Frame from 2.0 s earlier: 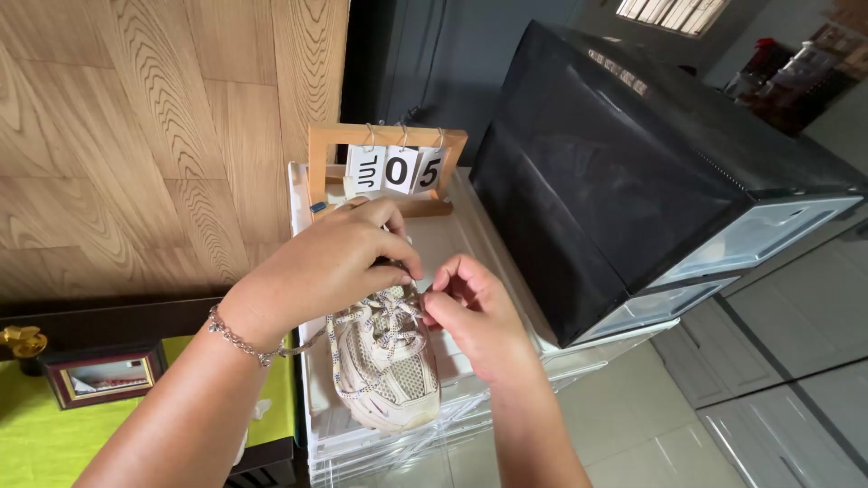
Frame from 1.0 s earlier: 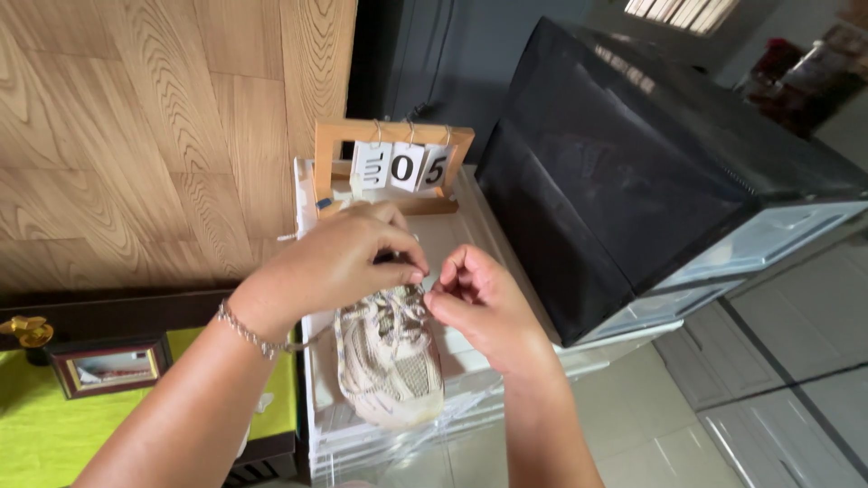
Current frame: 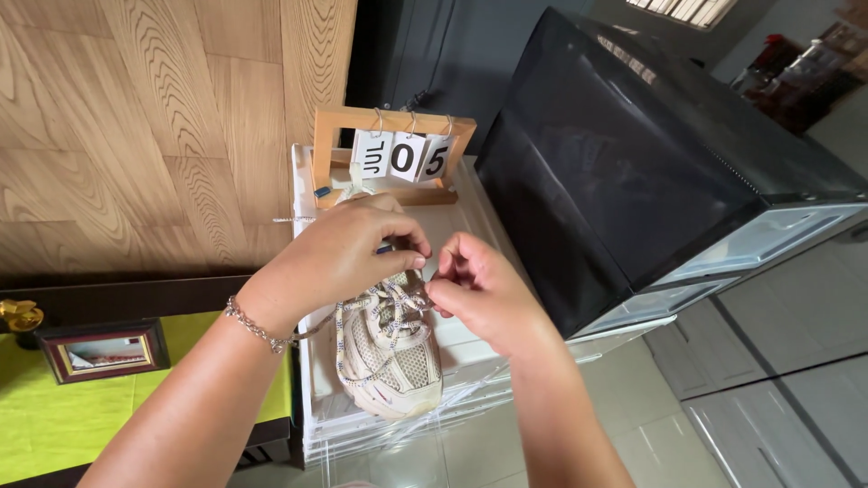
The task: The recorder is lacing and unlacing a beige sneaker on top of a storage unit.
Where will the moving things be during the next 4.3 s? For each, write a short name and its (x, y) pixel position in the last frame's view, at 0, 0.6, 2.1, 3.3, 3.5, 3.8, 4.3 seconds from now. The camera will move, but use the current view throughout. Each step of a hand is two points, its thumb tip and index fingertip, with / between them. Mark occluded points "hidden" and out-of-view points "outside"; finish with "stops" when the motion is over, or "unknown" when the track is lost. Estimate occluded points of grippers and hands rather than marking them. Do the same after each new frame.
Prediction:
speckled white shoelace: (400, 298) (395, 298) (392, 298) (400, 284) (414, 284) (420, 280) (430, 276)
left hand: (417, 265)/(420, 252) (397, 271)/(409, 266) (398, 263)/(413, 250) (422, 219)/(414, 198) (414, 211)/(422, 208) (415, 216)/(426, 213) (419, 232)/(416, 249)
right hand: (428, 288)/(444, 274) (426, 282)/(447, 276) (428, 256)/(430, 245) (418, 260)/(426, 255) (439, 226)/(435, 230) (474, 191)/(472, 201) (546, 142)/(550, 140)

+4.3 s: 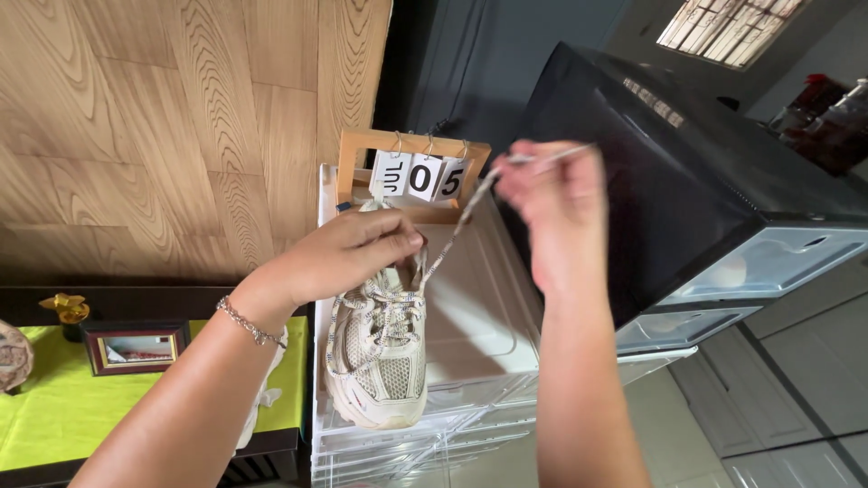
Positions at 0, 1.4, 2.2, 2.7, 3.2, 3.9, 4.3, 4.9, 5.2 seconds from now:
beige mesh sneaker: (378, 320) (394, 316) (396, 316) (394, 317) (397, 313) (397, 313) (397, 313) (400, 326) (399, 329)
left hand: (415, 239)/(415, 257) (414, 256)/(422, 270) (407, 270)/(424, 264) (394, 264)/(403, 253) (389, 277)/(406, 237) (373, 208)/(382, 195) (322, 163)/(315, 133) (439, 303)/(428, 277) (436, 309)/(422, 277)
right hand: (535, 160)/(540, 159) (451, 257)/(460, 251) (479, 228)/(459, 214) (441, 277)/(442, 266) (444, 275)/(449, 267) (449, 262)/(449, 263) (448, 264)/(449, 264) (454, 260)/(456, 263) (454, 249)/(455, 251)

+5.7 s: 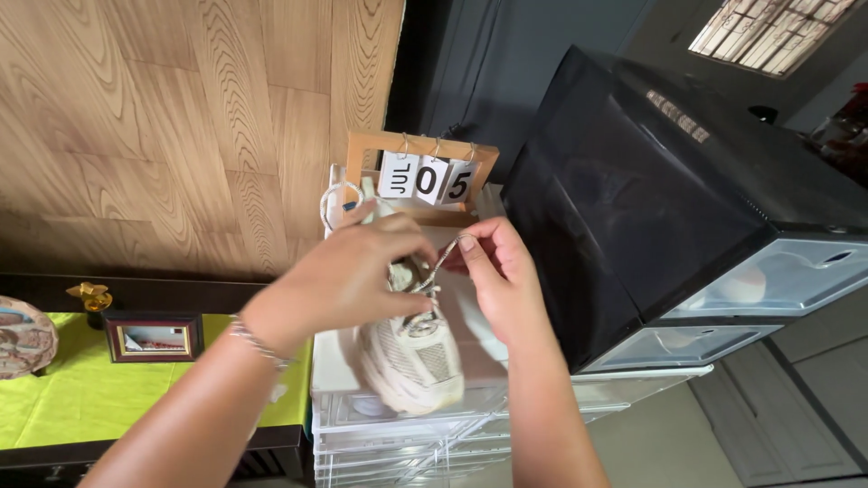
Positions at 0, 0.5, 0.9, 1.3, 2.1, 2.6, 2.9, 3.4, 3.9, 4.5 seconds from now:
beige mesh sneaker: (404, 323) (404, 316) (405, 316) (408, 330) (407, 325) (399, 321) (396, 324) (389, 333) stops
speckled white shoelace: (431, 281) (418, 297) (420, 297) (419, 300) (419, 301) (409, 308) (409, 307) (400, 304) (399, 305) (361, 310)
left hand: (423, 308)/(428, 272) (388, 294)/(396, 285) (389, 277)/(392, 267) (418, 320)/(397, 303) (408, 322)/(379, 311) (384, 262)/(378, 278) (367, 264)/(374, 274) (361, 268)/(354, 287) (332, 307)/(329, 268) (294, 263)/(338, 251)
right hand: (464, 240)/(463, 243) (437, 261)/(435, 257) (440, 263)/(442, 258) (415, 268)/(418, 247) (430, 261)/(432, 255) (429, 275)/(428, 256) (443, 287)/(433, 245) (461, 252)/(463, 241) (470, 235)/(470, 212) (427, 255)/(402, 245)

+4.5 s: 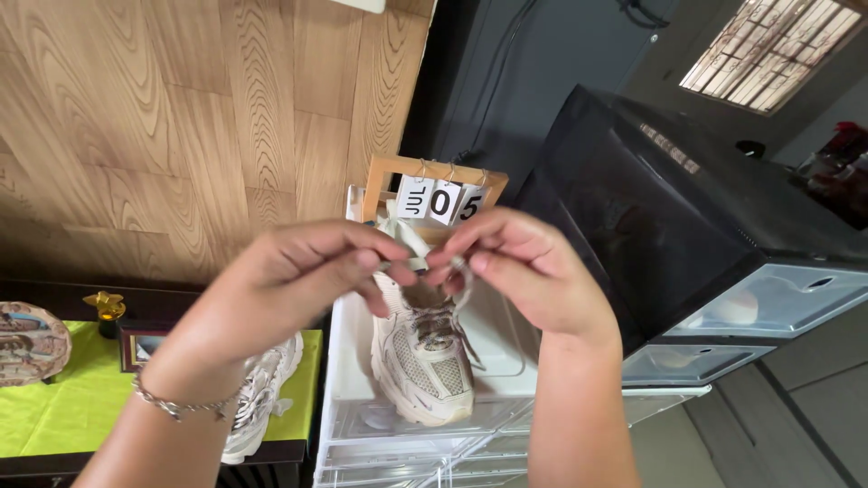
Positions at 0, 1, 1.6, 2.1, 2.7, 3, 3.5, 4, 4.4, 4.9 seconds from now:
speckled white shoelace: (438, 298) outside outside outside outside outside outside outside outside outside
left hand: (372, 261)/(406, 254) outside outside outside outside outside outside outside outside outside
right hand: (477, 260)/(460, 250) outside outside outside outside outside (517, 364)/(501, 349) (468, 300)/(466, 303) (473, 289)/(462, 296) (490, 293)/(476, 299)

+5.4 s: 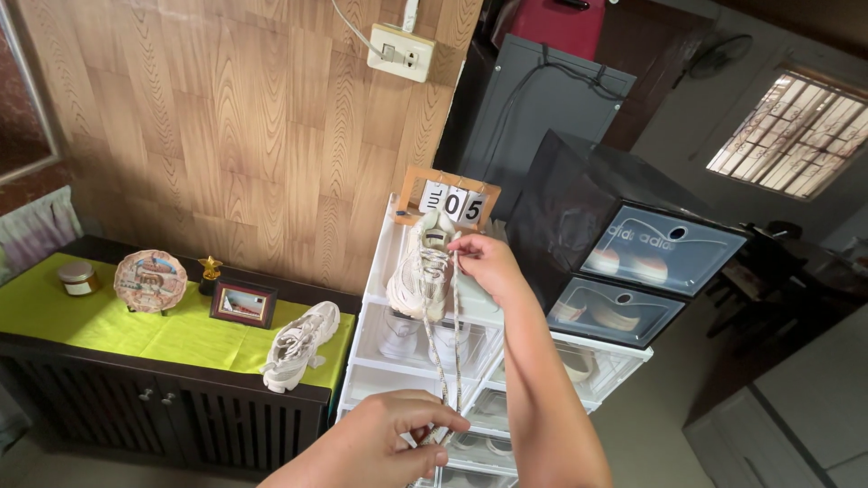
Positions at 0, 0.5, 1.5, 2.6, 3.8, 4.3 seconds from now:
speckled white shoelace: (443, 339) (431, 352) (418, 363) (461, 287) (441, 219) (430, 213)
left hand: (441, 459)/(462, 433) (416, 467)/(431, 452) (400, 487)/(413, 473) (420, 415)/(424, 392) (431, 203)/(433, 198) (423, 190)/(423, 180)
right hand: (456, 259)/(449, 247) (450, 270)/(448, 257) (425, 336)/(422, 322) (494, 296)/(478, 283) (442, 210)/(438, 192) (435, 191)/(434, 183)

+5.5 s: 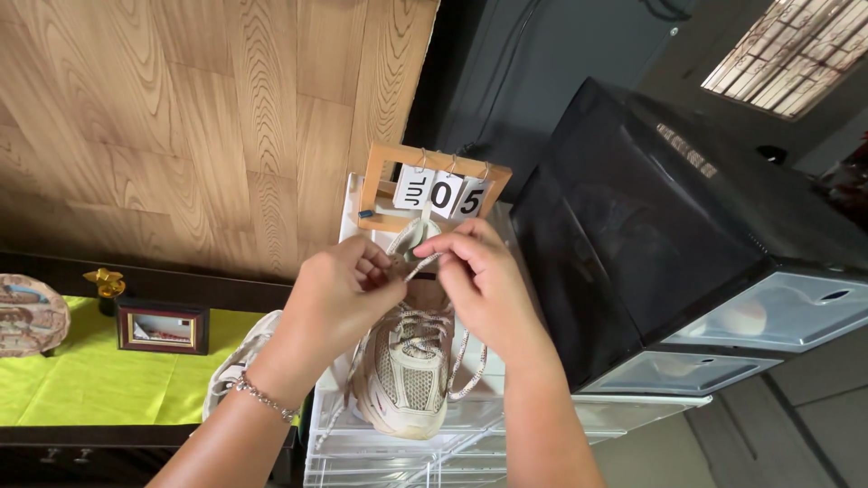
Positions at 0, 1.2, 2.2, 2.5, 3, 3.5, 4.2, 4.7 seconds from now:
beige mesh sneaker: (407, 339) (404, 332) (407, 329) (410, 327) (403, 327) (410, 319) stops
left hand: (401, 285)/(387, 272) (372, 273)/(379, 269) (400, 289)/(387, 272) (404, 289)/(393, 260) (420, 268)/(407, 243) (426, 245)/(417, 238) (420, 240)/(424, 233) (417, 243)/(426, 243)
right hand: (448, 258)/(419, 253) (398, 272)/(405, 265) (441, 273)/(441, 262) (457, 263)/(449, 260) (461, 259)/(454, 255) (466, 262)/(461, 260) (452, 295)/(451, 287) (446, 288)/(450, 287)

